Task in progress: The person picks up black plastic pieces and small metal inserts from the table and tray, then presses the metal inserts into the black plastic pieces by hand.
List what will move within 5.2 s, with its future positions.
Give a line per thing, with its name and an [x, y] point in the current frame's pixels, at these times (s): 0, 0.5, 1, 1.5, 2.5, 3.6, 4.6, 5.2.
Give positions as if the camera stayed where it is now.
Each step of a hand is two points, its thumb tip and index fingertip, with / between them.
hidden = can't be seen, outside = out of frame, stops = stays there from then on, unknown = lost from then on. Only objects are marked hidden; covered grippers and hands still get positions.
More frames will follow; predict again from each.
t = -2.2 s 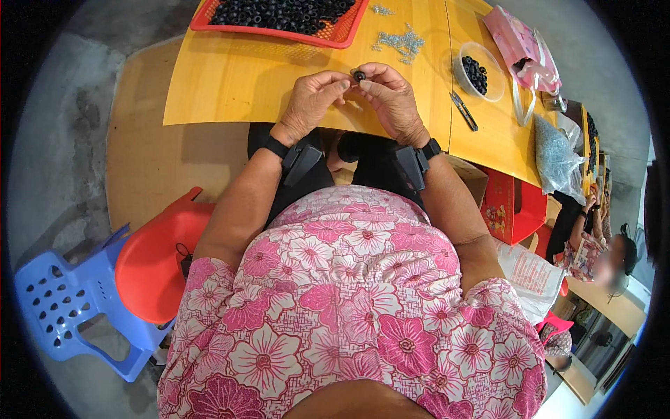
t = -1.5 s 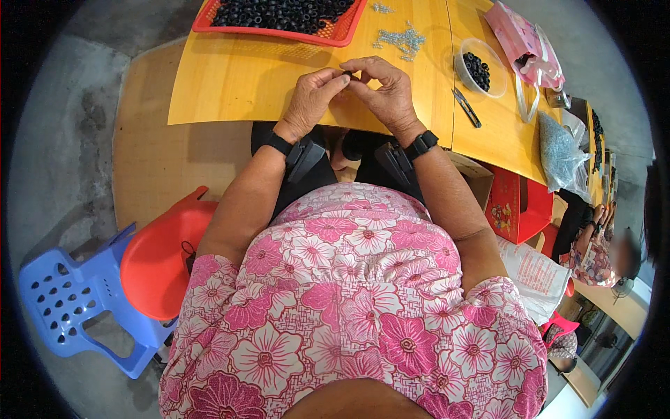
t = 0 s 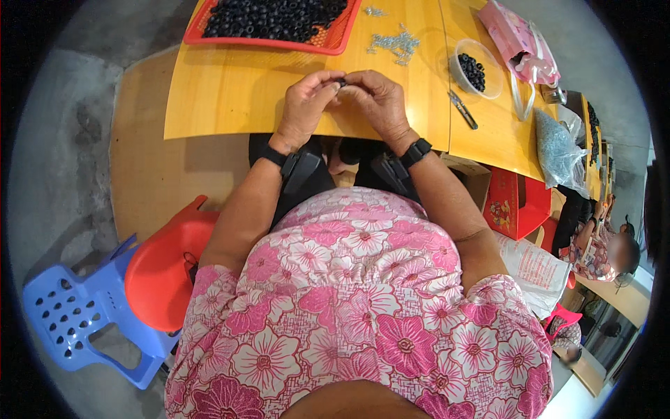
black plastic ring piece: [341, 82] [340, 86] [341, 86] [343, 87] [344, 86] hidden [355, 96] [353, 94]
left hand: [338, 86]/[342, 77] [340, 93]/[340, 86] [341, 94]/[342, 86] [343, 95]/[344, 88] [346, 94]/[345, 86] [349, 102]/[348, 94] [355, 102]/[352, 97] [355, 99]/[352, 94]
right hand: [344, 90]/[346, 82] [382, 67]/[383, 57] [381, 65]/[382, 62] [380, 67]/[380, 63] [375, 83]/[377, 76] [349, 89]/[352, 83] [333, 22]/[329, 22] [330, 20]/[327, 17]

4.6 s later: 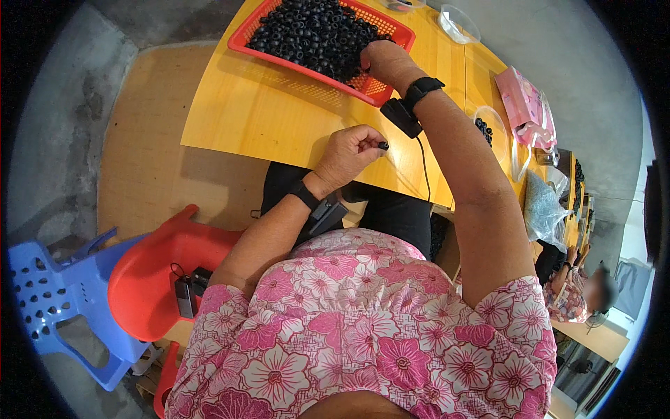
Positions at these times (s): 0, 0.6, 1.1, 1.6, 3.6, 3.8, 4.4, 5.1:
black plastic ring piece: [383, 146] [382, 143] [377, 142] [373, 136] [379, 141] stops
small black plastic plug piece: hidden hidden hidden [405, 108] [389, 140] stops
right hand: [372, 65]/[368, 63] [369, 62]/[366, 58] [365, 64]/[363, 61] [407, 116]/[404, 106] [393, 145]/[387, 138] stops

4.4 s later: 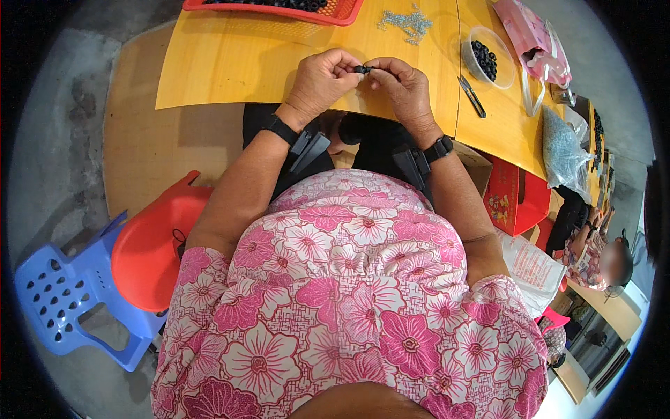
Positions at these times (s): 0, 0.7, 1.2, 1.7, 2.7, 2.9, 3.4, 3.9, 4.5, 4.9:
right hand: [374, 72]/[368, 68] [368, 72]/[365, 69] [369, 70]/[362, 73] [368, 71]/[359, 73] [361, 75]/[361, 69] [359, 75]/[360, 71] [363, 73]/[358, 71] stops

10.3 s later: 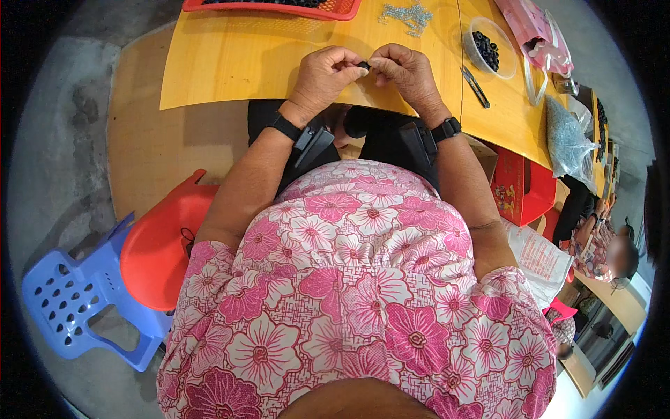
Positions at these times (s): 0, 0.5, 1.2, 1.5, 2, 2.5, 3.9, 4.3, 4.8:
right hand: [374, 61]/[372, 62] [375, 58]/[371, 63] [372, 59]/[361, 68] [376, 61]/[360, 71] [375, 62]/[362, 72] [376, 62]/[362, 73] [369, 64]/[361, 74] [366, 66]/[355, 72] [372, 61]/[359, 68]

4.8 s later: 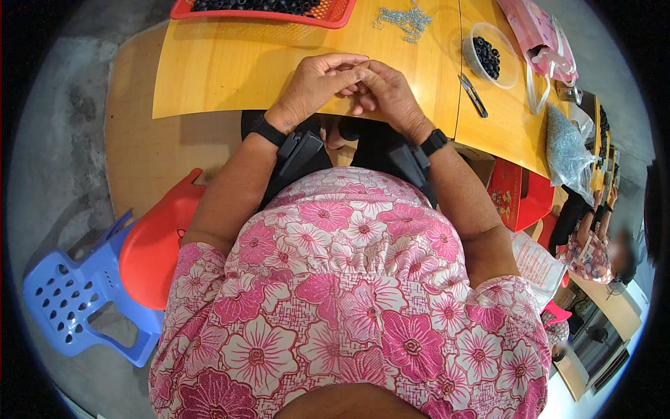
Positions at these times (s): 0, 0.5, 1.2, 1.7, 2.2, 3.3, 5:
right hand: [365, 69]/[353, 75] [379, 61]/[358, 73] [372, 63]/[361, 78] [373, 60]/[367, 68] [374, 61]/[365, 68] [372, 62]/[355, 73] [377, 57]/[358, 71]

